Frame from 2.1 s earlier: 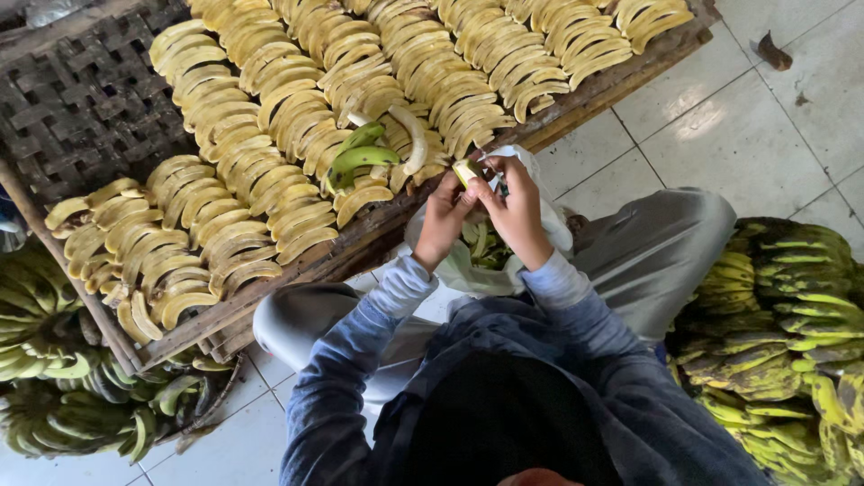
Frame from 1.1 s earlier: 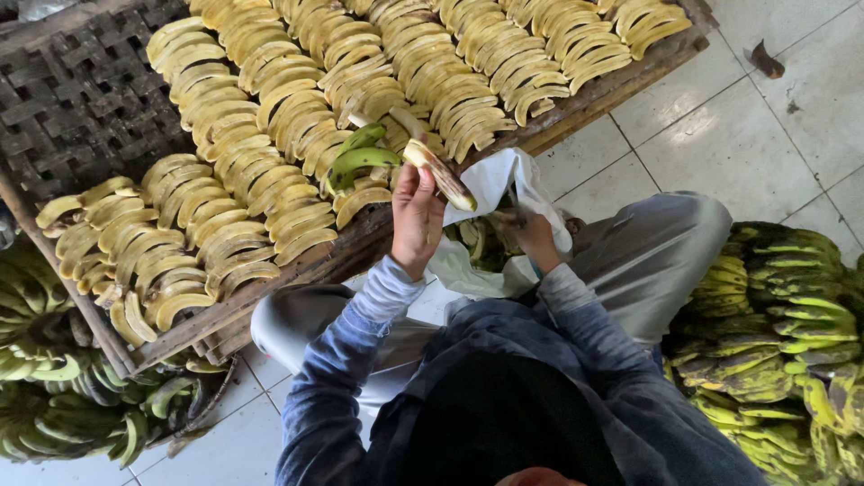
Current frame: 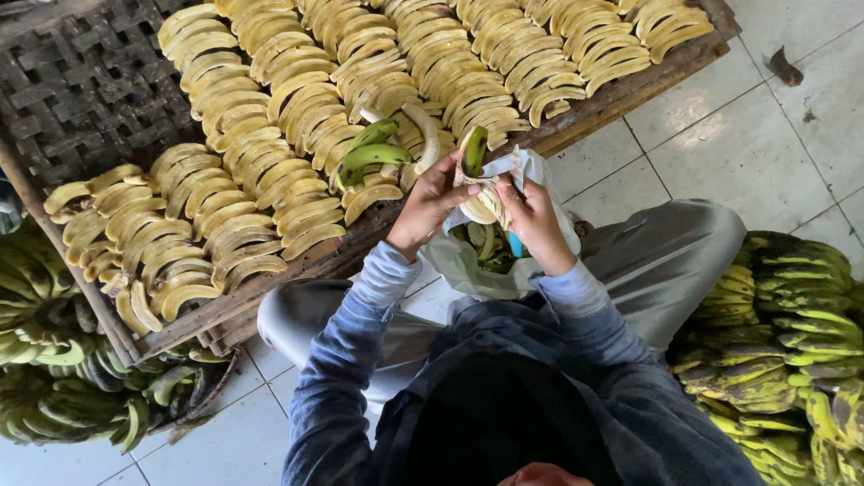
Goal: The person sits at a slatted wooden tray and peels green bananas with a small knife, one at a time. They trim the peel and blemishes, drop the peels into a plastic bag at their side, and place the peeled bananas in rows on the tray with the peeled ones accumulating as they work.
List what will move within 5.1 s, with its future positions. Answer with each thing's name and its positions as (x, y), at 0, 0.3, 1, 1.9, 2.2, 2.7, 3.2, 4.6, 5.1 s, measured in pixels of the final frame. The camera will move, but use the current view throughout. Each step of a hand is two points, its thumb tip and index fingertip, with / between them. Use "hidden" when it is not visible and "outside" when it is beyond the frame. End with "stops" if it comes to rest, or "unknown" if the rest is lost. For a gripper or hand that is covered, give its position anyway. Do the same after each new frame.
small knife with turquoise handle: (516, 223) (511, 191) (503, 192) (481, 190) (499, 180) (509, 209) (500, 214) (513, 188) (519, 201)
banana: (471, 173) (469, 164) (466, 166) (451, 172) (427, 158) (433, 155) (316, 170) (312, 177) (312, 177)
banana: (374, 155) (374, 155) (374, 155) (374, 155) (374, 155) (374, 155) (374, 155) (466, 203) (432, 178)
banana peel: hidden hidden hidden hidden (465, 174) (494, 166) hidden hidden hidden
left hand: (477, 193)/(478, 150) (476, 194)/(458, 155) (472, 203)/(456, 153) (461, 183)/(450, 162) (444, 170)/(441, 153) (448, 175)/(458, 154) (338, 172)/(306, 150) (451, 199)/(472, 170) (445, 194)/(440, 160)
right hand: (503, 185)/(493, 193) (478, 177)/(486, 165) (471, 188)/(486, 170) (467, 180)/(474, 166) (485, 160)/(485, 167) (522, 157)/(519, 177) (481, 214)/(481, 187) (505, 191)/(497, 185) (507, 215)/(515, 216)

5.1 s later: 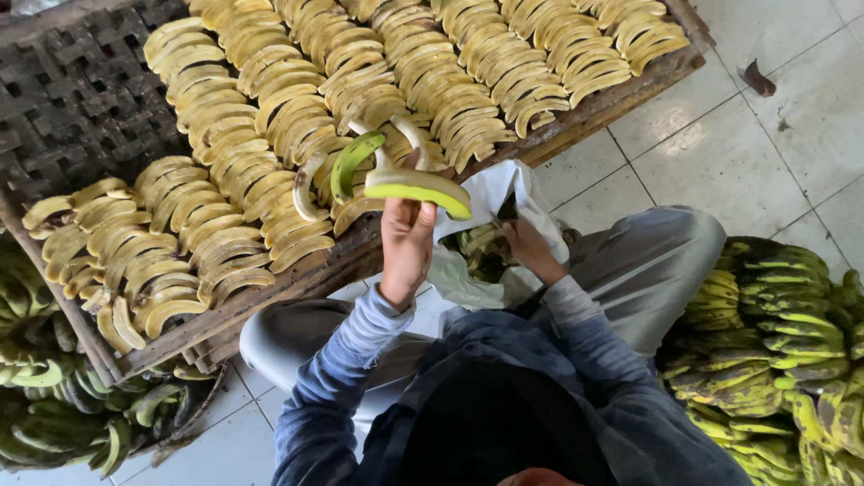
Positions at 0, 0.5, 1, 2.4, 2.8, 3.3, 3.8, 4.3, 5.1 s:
small knife with turquoise handle: (508, 211) (470, 208) (499, 187) (510, 209) (476, 212) (451, 163) (470, 174) (530, 237) (474, 215)
banana: (420, 189) (423, 186) (431, 193) (342, 136) (321, 142) stops
banana: (350, 161) (350, 161) (350, 161) (350, 161) (350, 161) (429, 150) (441, 171) (436, 217) (437, 195)
banana peel: hidden hidden (464, 177) (498, 247) hidden hidden hidden hidden hidden
left hand: (433, 205)/(428, 171) (415, 185)/(432, 152) (413, 180)/(425, 167) (346, 136)/(329, 127) (354, 155)/(349, 129) (420, 176)/(413, 137) (434, 183)/(432, 151) (456, 219)/(444, 189) (446, 198)/(450, 188)
right hand: (496, 225)/(504, 226) (443, 202)/(454, 190) (485, 177)/(480, 179) (489, 217)/(489, 206) (463, 218)/(460, 199) (453, 169)/(456, 136) (463, 181)/(471, 162) (533, 202)/(522, 216) (449, 216)/(465, 195)

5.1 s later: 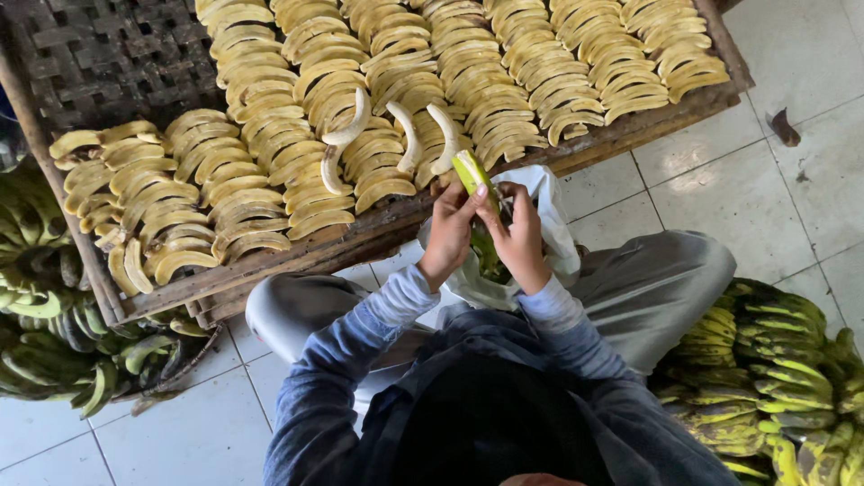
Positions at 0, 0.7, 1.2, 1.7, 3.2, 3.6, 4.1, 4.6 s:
small knife with turquoise handle: (505, 209) (502, 184) (516, 200) (527, 208) (556, 219) (509, 222) (505, 211) (417, 225)
banana: (475, 182) (461, 164) (471, 164) (470, 173) (423, 176) (402, 146) (416, 128) (428, 142)
banana peel: hidden hidden (489, 179) (495, 193) (548, 172) (494, 243) (488, 251) hidden
left hand: (479, 189)/(483, 180) (481, 185)/(457, 145) (479, 191)/(460, 152) (458, 190)/(465, 157) (411, 173)/(421, 164) (421, 152)/(415, 140) (435, 142)/(417, 112) (19, 309)/(17, 300)
right hand: (480, 206)/(500, 189) (487, 179)/(489, 173) (500, 184)/(498, 184) (521, 181)/(505, 186) (562, 200)/(552, 200) (508, 231)/(509, 222) (498, 216)/(495, 206) (409, 230)/(405, 224)

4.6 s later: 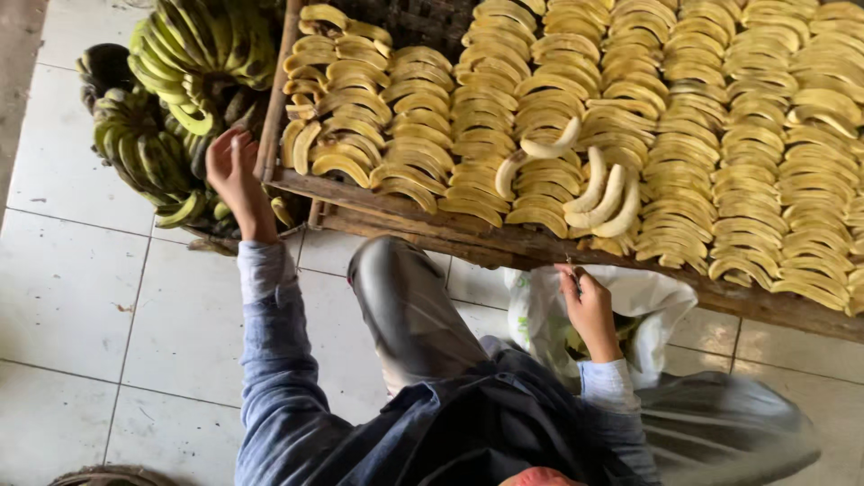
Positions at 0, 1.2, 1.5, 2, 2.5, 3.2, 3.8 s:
small knife with turquoise handle: (572, 275) (490, 228) (512, 238) (553, 274) (649, 324) (810, 352) (702, 348)
banana: hidden hidden (117, 92) (485, 135) (590, 185) (738, 307) (686, 321)
banana: hidden hidden hidden (470, 105) (515, 148) (559, 190) (559, 190)
left hand: (236, 135)/(236, 126) outside (140, 59)/(87, 99) (465, 171)/(449, 90) (550, 211)/(588, 185) (706, 284)/(726, 283) (668, 309)/(701, 295)
right hand: (563, 275)/(560, 266) (482, 232)/(487, 225) (504, 244)/(509, 236) (548, 271)/(550, 261) (643, 316)/(643, 310) (802, 360)/(845, 341) (693, 348)/(712, 341)

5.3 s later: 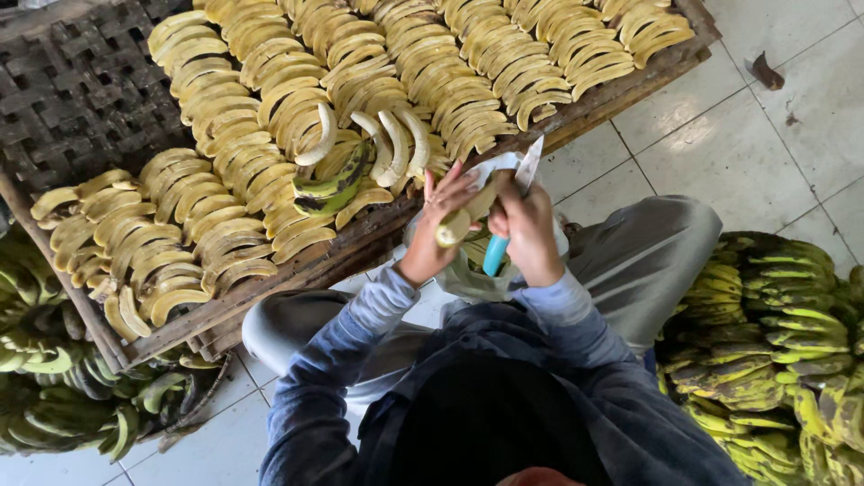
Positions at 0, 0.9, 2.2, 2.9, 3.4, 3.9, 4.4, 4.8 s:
small knife with turquoise handle: (514, 203) (448, 219) (455, 192) (539, 212) (459, 173) (444, 173) (423, 174) (447, 178)
banana: (466, 216) (418, 180) (405, 186) (384, 164) (418, 136) stops
banana: (337, 177) (337, 177) (337, 177) (337, 177) (337, 177) (345, 147) (403, 176) (424, 185)
banana peel: hidden hidden (420, 166) (505, 213) hidden hidden hidden hidden
left hand: (483, 224)/(477, 190) (412, 186)/(424, 175) (390, 180)/(410, 161) (384, 163)/(387, 150) (414, 164)/(381, 144) (351, 162)/(333, 144) (396, 188)/(395, 170) (419, 200)/(411, 174)
right hand: (502, 182)/(493, 193) (443, 221)/(442, 197) (431, 171)/(434, 174) (511, 207)/(515, 205) (427, 165)/(436, 171) (420, 158)/(423, 122) (425, 178)/(420, 149) (444, 184)/(443, 168)

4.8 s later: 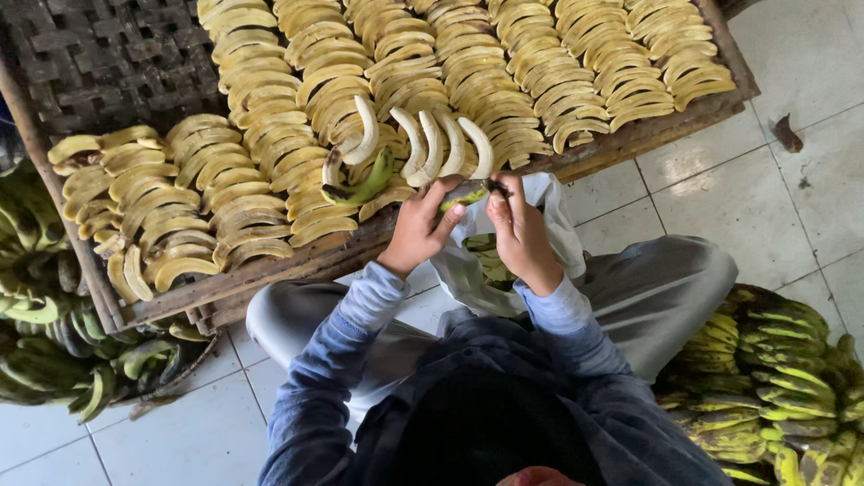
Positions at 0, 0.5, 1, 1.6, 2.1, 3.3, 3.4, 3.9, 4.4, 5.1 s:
small knife with turquoise handle: (498, 190) (518, 241) (539, 256) (524, 218) (549, 218) (519, 189) (523, 202) (584, 220) (538, 211) (498, 177)
banana: (467, 193) (471, 211) (445, 200) (482, 204) (477, 226) (456, 167) (461, 167) (428, 140) (467, 133) (467, 133)
banana: (367, 185) (367, 185) (367, 185) (367, 185) (367, 185) (367, 185) (367, 185) (367, 185) (386, 162) (464, 161)
banana peel: hidden hidden hidden hidden hidden (481, 191) (489, 189) (548, 211) (505, 254) hidden
left hand: (466, 207)/(461, 180) (466, 214)/(473, 188) (452, 202)/(438, 184) (491, 217)/(490, 196) (480, 231)/(474, 211) (471, 195)/(461, 158) (471, 197)/(468, 158) (443, 163)/(435, 145) (391, 194)/(367, 161) (433, 191)/(448, 182)
right hand: (496, 196)/(494, 180) (516, 212)/(503, 211) (538, 227)/(532, 252) (492, 208)/(498, 187) (543, 189)/(535, 195) (497, 183)/(497, 187) (506, 182)/(501, 187) (562, 203)/(559, 211) (517, 226)/(530, 213) (503, 183)/(498, 158)

